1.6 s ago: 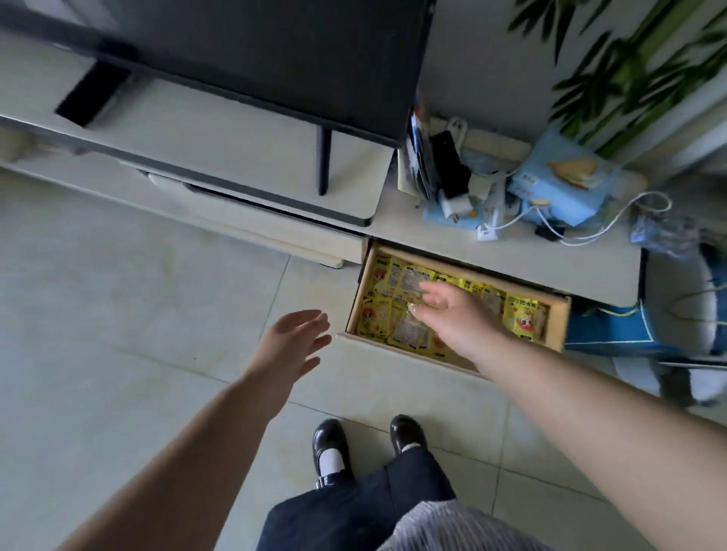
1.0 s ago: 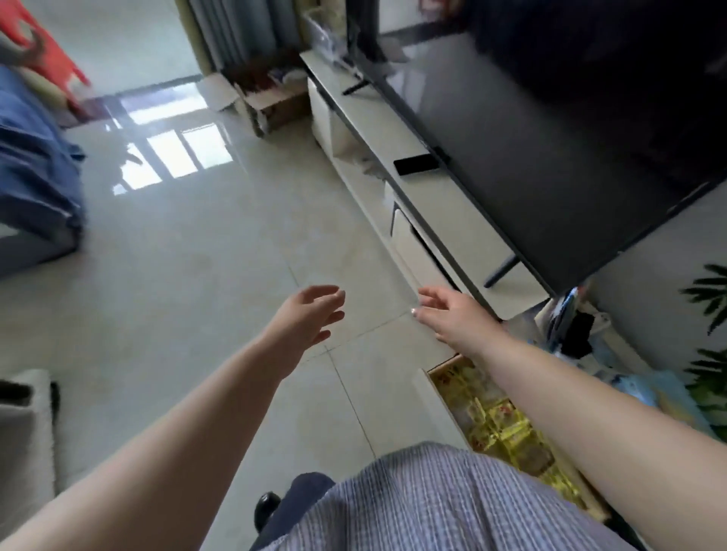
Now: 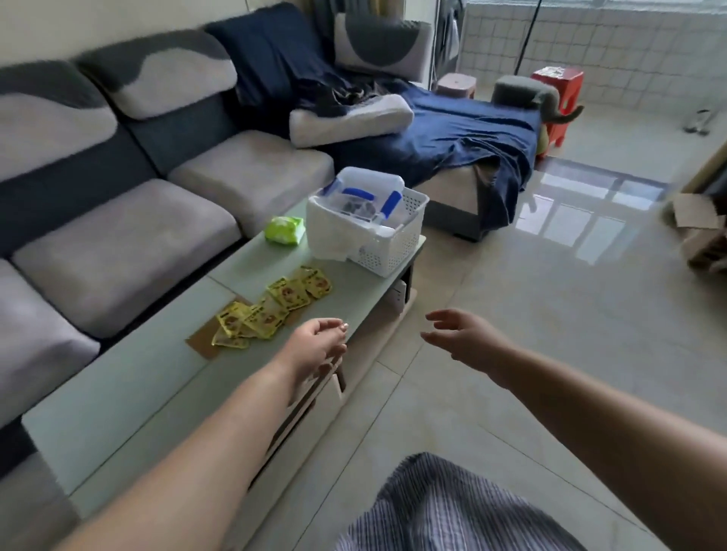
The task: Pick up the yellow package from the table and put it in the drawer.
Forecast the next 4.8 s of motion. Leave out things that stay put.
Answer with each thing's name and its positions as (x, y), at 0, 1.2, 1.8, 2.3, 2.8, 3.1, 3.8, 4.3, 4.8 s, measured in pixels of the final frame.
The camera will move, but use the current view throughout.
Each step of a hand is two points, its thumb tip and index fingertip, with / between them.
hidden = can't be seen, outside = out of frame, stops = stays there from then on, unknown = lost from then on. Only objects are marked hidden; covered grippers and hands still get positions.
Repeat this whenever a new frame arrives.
thick bunch of yellow hand warmer packets: (286, 295) (286, 295) (293, 295) (283, 287) (288, 287) (285, 284) (259, 324) (258, 328) (258, 334)
thick bunch of yellow hand warmer packets: (314, 282) (314, 282) (314, 280) (309, 271) (302, 274) (301, 273) (275, 298) (269, 303) (281, 299)
left hand: (345, 327)/(346, 326) (270, 269)/(272, 269) (295, 289)/(281, 294) (281, 281)/(281, 290) (288, 281)/(284, 286) (285, 279)/(281, 280) (259, 318)/(254, 322) (255, 322)/(247, 325) (254, 329)/(248, 333)
right hand: (420, 333)/(424, 316) (315, 255)/(320, 254) (312, 286)/(318, 277) (309, 271)/(310, 277) (299, 273)/(307, 270) (295, 274)/(303, 270) (272, 298)/(273, 300) (264, 302)/(265, 303) (277, 298)/(276, 298)

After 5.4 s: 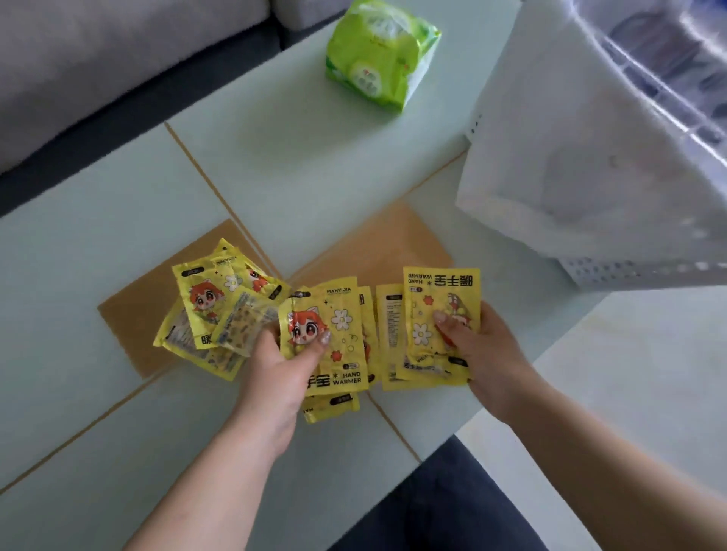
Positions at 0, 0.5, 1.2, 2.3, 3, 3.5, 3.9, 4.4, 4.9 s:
thick bunch of yellow hand warmer packets: (326, 343) (530, 462) outside outside outside outside outside outside outside
thick bunch of yellow hand warmer packets: (434, 326) (640, 520) outside outside outside outside outside outside outside
left hand: (324, 323)/(290, 303) (550, 459)/(537, 425) outside outside outside outside outside outside outside
right hand: (431, 312)/(433, 306) (653, 508)/(649, 486) outside outside outside outside outside outside outside

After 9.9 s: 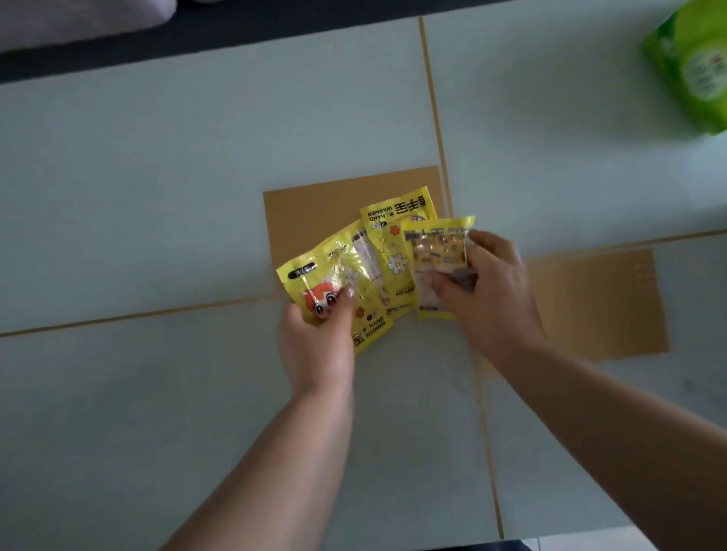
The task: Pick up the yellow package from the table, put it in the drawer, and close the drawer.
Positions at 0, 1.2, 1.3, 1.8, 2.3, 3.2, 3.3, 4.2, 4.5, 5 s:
small bunch of yellow packets with cartoon girl: (336, 292) (543, 462) outside hidden hidden hidden hidden outside outside outside
small bunch of yellow packets with clear back: (437, 266) (712, 531) outside hidden hidden hidden hidden outside outside outside
left hand: (347, 283)/(333, 302) (565, 455)/(532, 418) outside/(647, 535) unknown
right hand: (429, 273)/(442, 255) outside outside unknown

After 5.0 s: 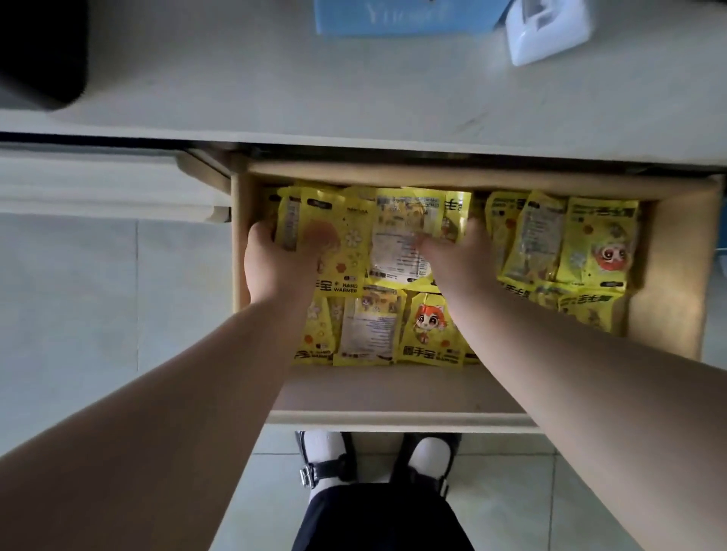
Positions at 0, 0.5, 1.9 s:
wooden drawer with white front: (466, 295) (466, 295) (472, 211)
left hand: (320, 229)/(289, 221) (334, 285)/(270, 240) (369, 172)/(392, 210)
right hand: (415, 226)/(455, 216) (432, 252)/(476, 210) (569, 171)/(550, 213)

